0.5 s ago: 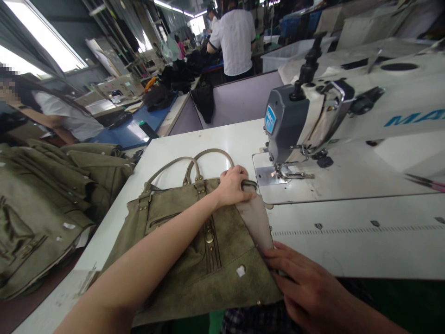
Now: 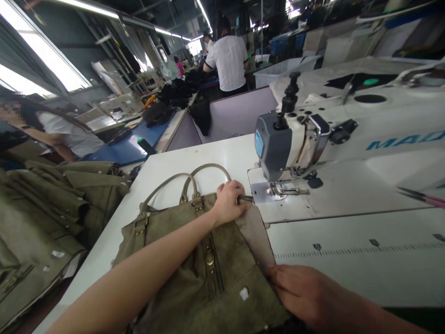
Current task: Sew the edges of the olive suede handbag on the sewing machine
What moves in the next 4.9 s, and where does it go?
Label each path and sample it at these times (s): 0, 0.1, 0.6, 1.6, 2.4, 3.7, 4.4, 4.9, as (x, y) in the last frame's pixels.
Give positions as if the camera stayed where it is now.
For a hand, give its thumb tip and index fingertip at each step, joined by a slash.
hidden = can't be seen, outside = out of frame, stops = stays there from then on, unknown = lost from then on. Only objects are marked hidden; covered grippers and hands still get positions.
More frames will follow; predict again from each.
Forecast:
olive suede handbag: (195, 260) (200, 246) (218, 229) (216, 216) (201, 244) (223, 252) (227, 248) (228, 244)
left hand: (247, 204)/(243, 201) (246, 192)/(242, 190) (266, 188)/(263, 181) unknown
right hand: (276, 289)/(266, 297) (272, 259)/(262, 267) (300, 260)/(281, 267) (296, 240)/(273, 241) (304, 270)/(277, 264) (313, 284)/(284, 294) (306, 275)/(284, 273) (306, 280)/(282, 277)

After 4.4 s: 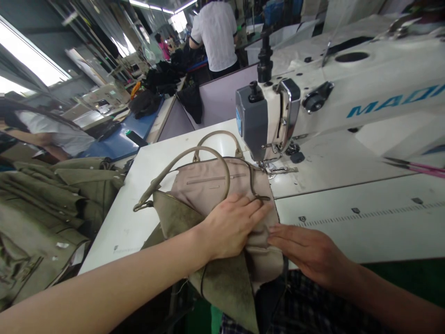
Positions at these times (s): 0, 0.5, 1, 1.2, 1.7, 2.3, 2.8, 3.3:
olive suede handbag: (216, 227) (217, 224) (219, 224) (223, 222) (218, 204) (213, 177) (215, 178) (215, 185)
left hand: (252, 230)/(271, 205) (262, 221)/(285, 215) (265, 225)/(274, 211) (272, 231)/(276, 217) (265, 206)/(266, 202) (253, 176)/(258, 175) (249, 174)/(247, 177) (249, 200)/(244, 196)
right hand: (288, 244)/(268, 244) (288, 248)/(267, 248) (296, 255)/(269, 249) (304, 246)/(279, 251) (288, 224)/(269, 228) (271, 193)/(263, 195) (272, 192)/(262, 192) (274, 195)/(258, 193)

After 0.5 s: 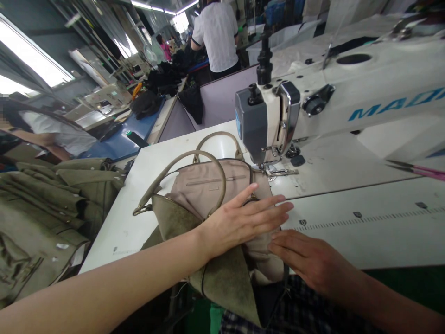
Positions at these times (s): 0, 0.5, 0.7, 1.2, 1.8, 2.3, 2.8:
olive suede handbag: (216, 227) (218, 227) (222, 226) (217, 207) (213, 179) (215, 180) (214, 188)
left hand: (262, 225)/(285, 219) (264, 229)/(274, 214) (272, 235)/(276, 220) (265, 209)/(266, 205) (253, 179)/(258, 177) (248, 177)/(247, 179) (248, 204)/(244, 199)
right hand: (288, 253)/(266, 253) (296, 260)/(268, 254) (304, 252)/(278, 257) (288, 228)/(268, 232) (271, 196)/(263, 198) (272, 195)/(261, 195) (274, 198)/(258, 196)

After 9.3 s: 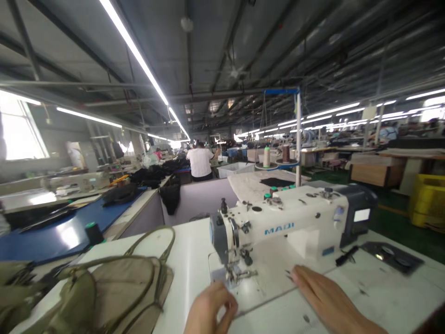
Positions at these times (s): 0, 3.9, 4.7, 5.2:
left hand: (234, 299)/(237, 309) (228, 272)/(230, 276) stops
right hand: (298, 274)/(294, 284) (261, 258)/(268, 264) (263, 254)/(266, 255) unknown

